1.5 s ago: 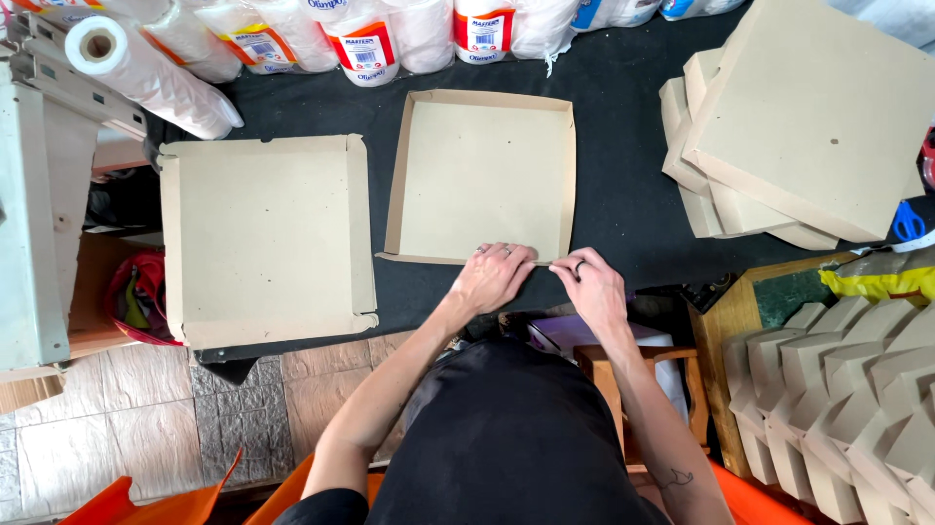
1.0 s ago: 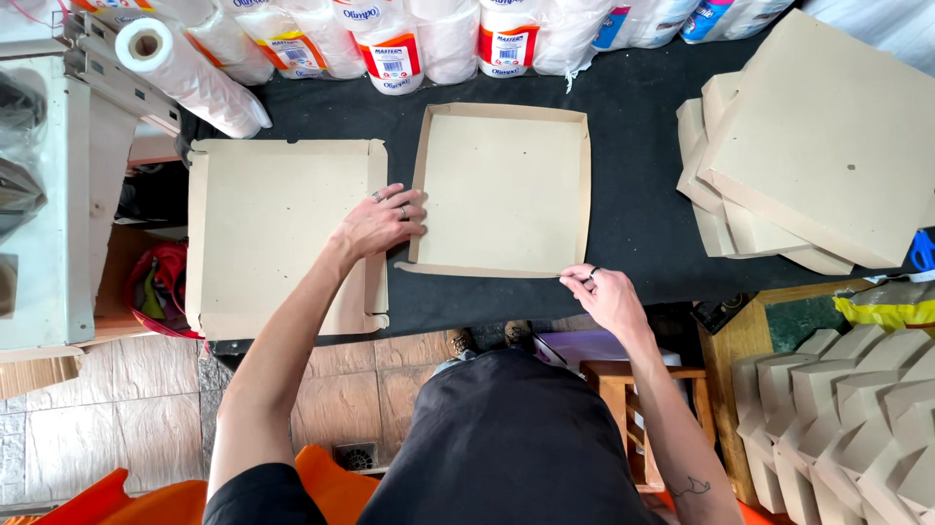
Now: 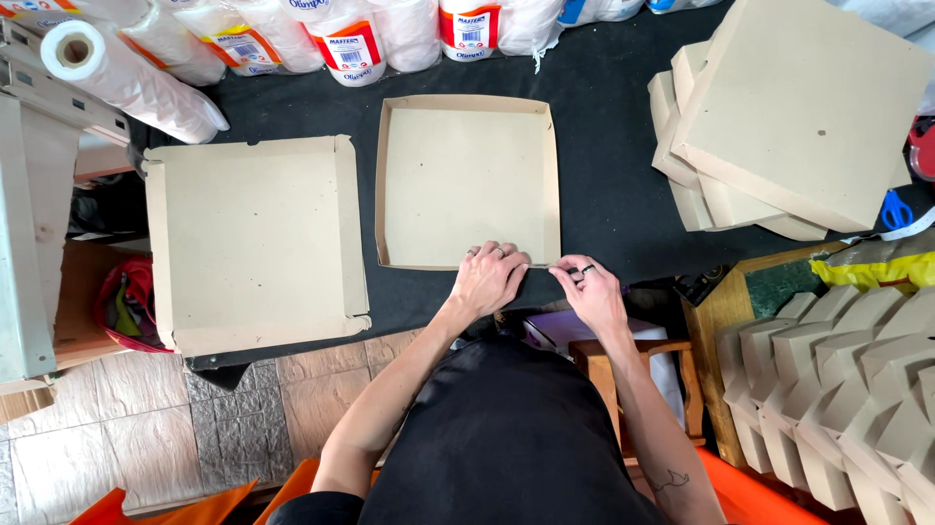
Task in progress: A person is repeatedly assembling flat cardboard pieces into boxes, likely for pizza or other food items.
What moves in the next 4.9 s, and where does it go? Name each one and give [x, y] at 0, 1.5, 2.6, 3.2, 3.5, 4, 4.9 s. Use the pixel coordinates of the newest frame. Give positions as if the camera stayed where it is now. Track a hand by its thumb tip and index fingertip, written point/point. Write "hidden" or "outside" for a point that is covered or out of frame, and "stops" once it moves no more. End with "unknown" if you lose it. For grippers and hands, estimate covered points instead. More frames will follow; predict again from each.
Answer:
brown cardboard pizza box tray: [469, 184] [584, 162] [815, 97] [772, 127] stops
left hand: [526, 267]/[524, 266] [462, 200]/[487, 176] [744, 7]/[721, 6] [521, 213]/[514, 200] [377, 315]/[372, 305] [335, 350]/[330, 348] [341, 347]/[332, 336]
right hand: [554, 272]/[557, 268] [659, 256]/[650, 245] [922, 160]/[916, 183] [654, 220]/[657, 223] [479, 325]/[475, 324] [367, 356]/[352, 338] [357, 354]/[348, 341]

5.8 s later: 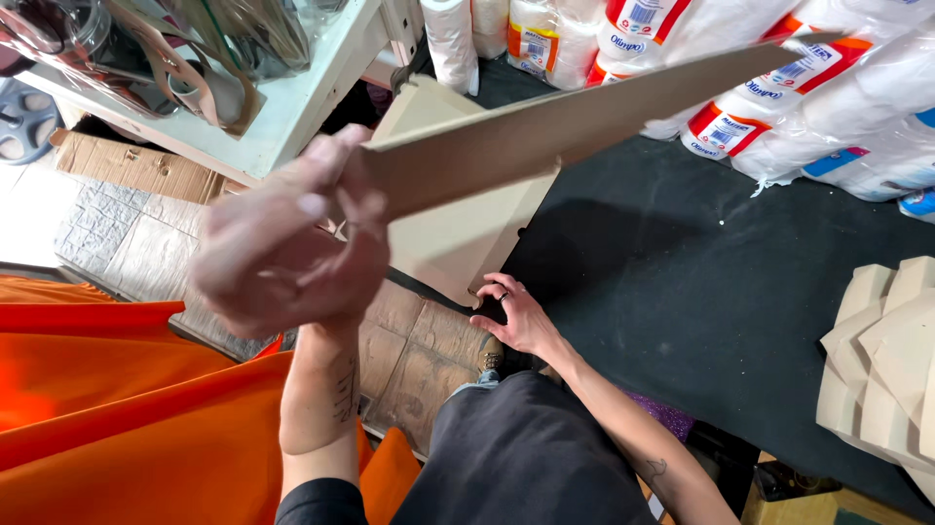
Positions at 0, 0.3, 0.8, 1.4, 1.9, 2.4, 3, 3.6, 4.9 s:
notched brown cardboard pizza box blank: [562, 128] [514, 166] [600, 253] [607, 251] [607, 246] [603, 245] [624, 247] stops
left hand: [369, 150]/[357, 189] [311, 162]/[283, 163] [497, 282]/[488, 267] [641, 363]/[635, 355] [645, 344]/[639, 343] [639, 337]/[640, 333] [562, 312]/[564, 305] [646, 350]/[639, 345] [666, 354]/[657, 346]
right hand: [474, 321]/[482, 297] [526, 308]/[533, 306] [686, 314]/[697, 314] [677, 370]/[679, 356] [673, 366]/[673, 363] [662, 360]/[661, 357] [622, 359]/[639, 333] [666, 375]/[670, 372] [675, 369]/[671, 360]

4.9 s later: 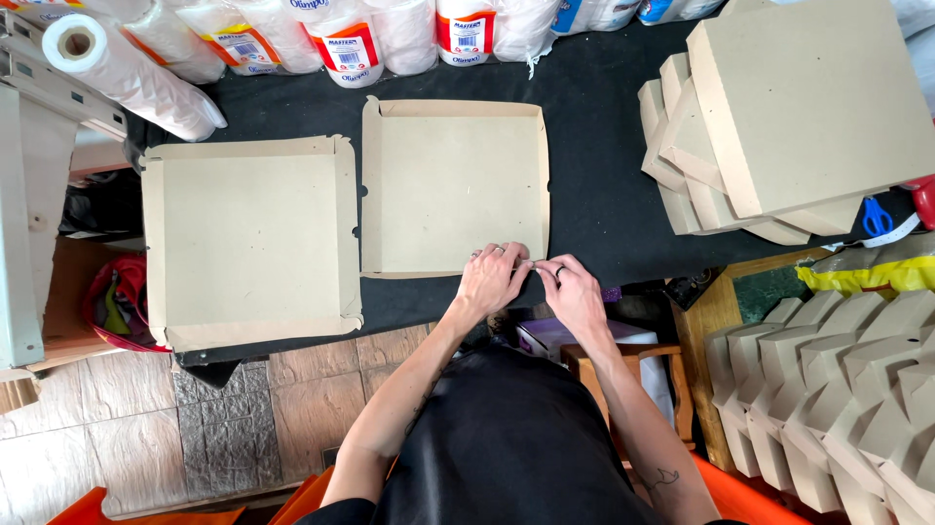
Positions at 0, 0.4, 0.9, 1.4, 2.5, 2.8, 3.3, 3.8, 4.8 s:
notched brown cardboard pizza box blank: [454, 188] [462, 191] [465, 193] [469, 180] [464, 182] [479, 179] [448, 173] [451, 176] [568, 155]
left hand: [529, 264]/[521, 261] [398, 263]/[422, 248] [474, 294]/[458, 284] [510, 275]/[498, 276] [453, 257]/[467, 253] [388, 237]/[402, 230] [474, 272]/[471, 266] [498, 268]/[491, 270] [428, 227]/[445, 215]
right hand: [543, 271]/[537, 265] [567, 252]/[565, 243] [505, 298]/[510, 269] [522, 294]/[522, 291] [524, 286]/[523, 285] [563, 255]/[566, 253] [510, 287]/[512, 263] [516, 276]/[519, 275] [583, 248]/[581, 225]

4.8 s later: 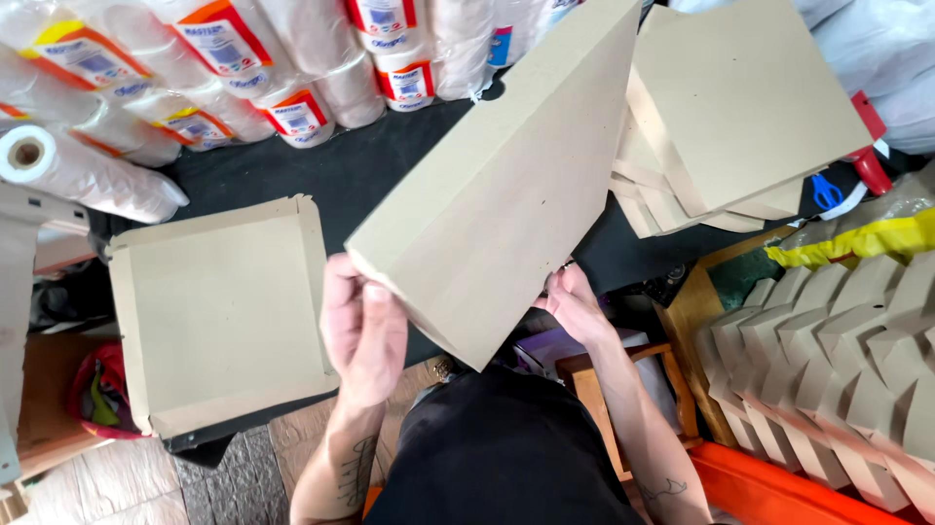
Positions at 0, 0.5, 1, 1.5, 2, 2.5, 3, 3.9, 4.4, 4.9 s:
notched brown cardboard pizza box blank: [504, 197] [715, 96] [785, 66] [736, 97] stops
notched brown cardboard pizza box blank: [222, 314] [222, 314] [222, 314] [222, 314] [222, 314] [222, 314] [226, 314] [243, 313] [324, 223] [410, 245]
left hand: [375, 290]/[390, 277] [567, 157]/[546, 101] [684, 129]/[659, 112] [552, 236]/[539, 231] [340, 411]/[333, 390] [323, 405]/[314, 397] [316, 405]/[309, 399] [281, 424]/[266, 404] [222, 373]/[233, 348] [386, 323]/[380, 322]
right hand: [547, 272]/[543, 248] [827, 178]/[830, 163] [899, 73]/[897, 66] [758, 131]/[774, 112] [386, 365]/[366, 345] [307, 342]/[316, 296] [314, 334]/[319, 284] [284, 311]/[285, 277] [416, 302]/[412, 278] [499, 293]/[504, 267]

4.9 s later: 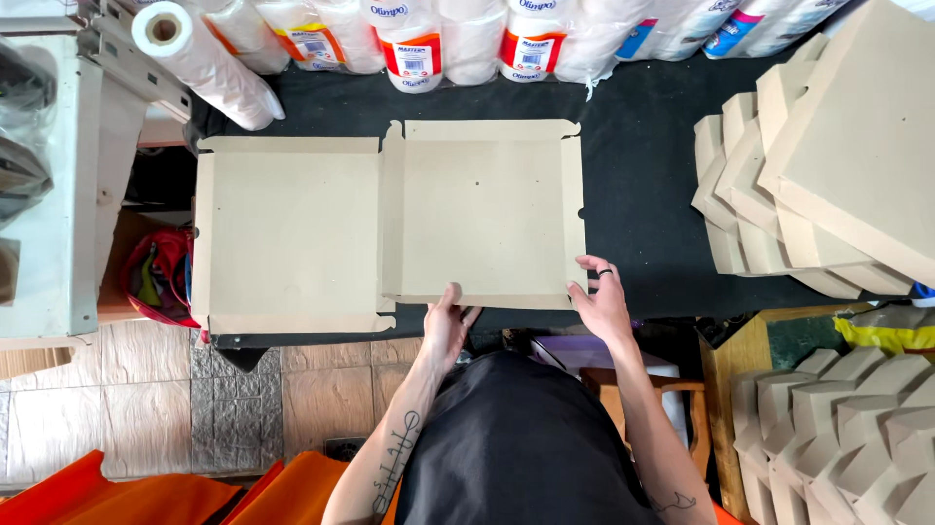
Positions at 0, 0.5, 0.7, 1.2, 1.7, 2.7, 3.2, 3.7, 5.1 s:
notched brown cardboard pizza box blank: [485, 214] [484, 215] [483, 212] [475, 210] [495, 199] [500, 190] [499, 187] [512, 203] [526, 192]
left hand: [448, 284]/[439, 281] [553, 321]/[547, 295] [557, 302]/[549, 294] [558, 288]/[556, 273] [454, 336]/[471, 292] [545, 293]/[534, 291] [557, 283]/[553, 282] [469, 261]/[479, 249] [536, 303]/[532, 298]
right hand: [569, 286]/[580, 262] [593, 302]/[587, 294] [588, 301]/[587, 295] [567, 295]/[567, 292] [598, 269]/[597, 263] [567, 309]/[567, 305] [570, 292]/[571, 289] [602, 296]/[602, 291] [556, 313]/[559, 308]

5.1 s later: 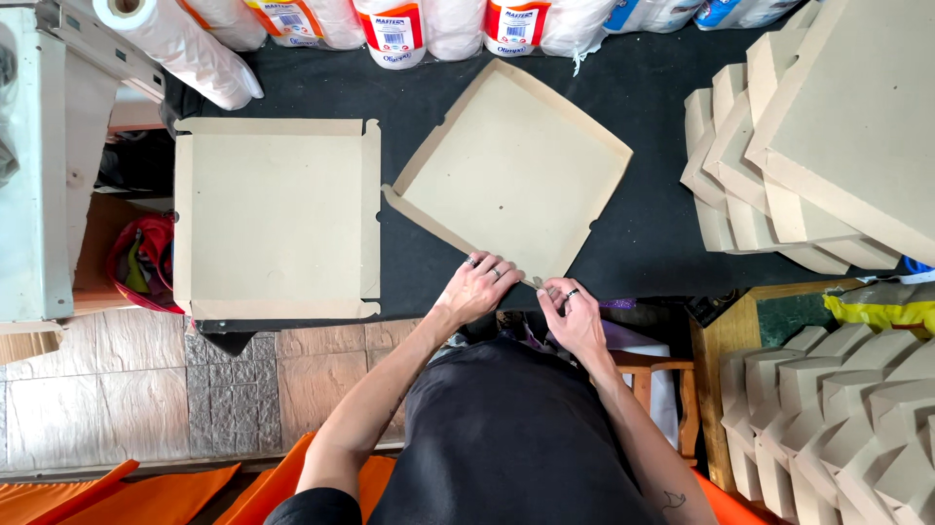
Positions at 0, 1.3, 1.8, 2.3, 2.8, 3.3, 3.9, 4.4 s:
notched brown cardboard pizza box blank: [510, 172] [497, 176] [521, 177] [483, 175] [486, 173] [482, 173] [519, 189] [596, 137]
left hand: [518, 284]/[515, 279] [508, 262]/[514, 259] [432, 244]/[440, 233] [500, 281]/[487, 270] [530, 268]/[525, 270] [526, 273]/[525, 266] [519, 274]/[515, 272] [437, 214]/[474, 197]
right hand: [540, 293]/[543, 288] [549, 284]/[549, 281] [578, 270]/[580, 247] [520, 304]/[526, 274] [555, 279]/[558, 275] [542, 276]/[544, 273] [575, 278]/[581, 272] [713, 246]/[740, 220]

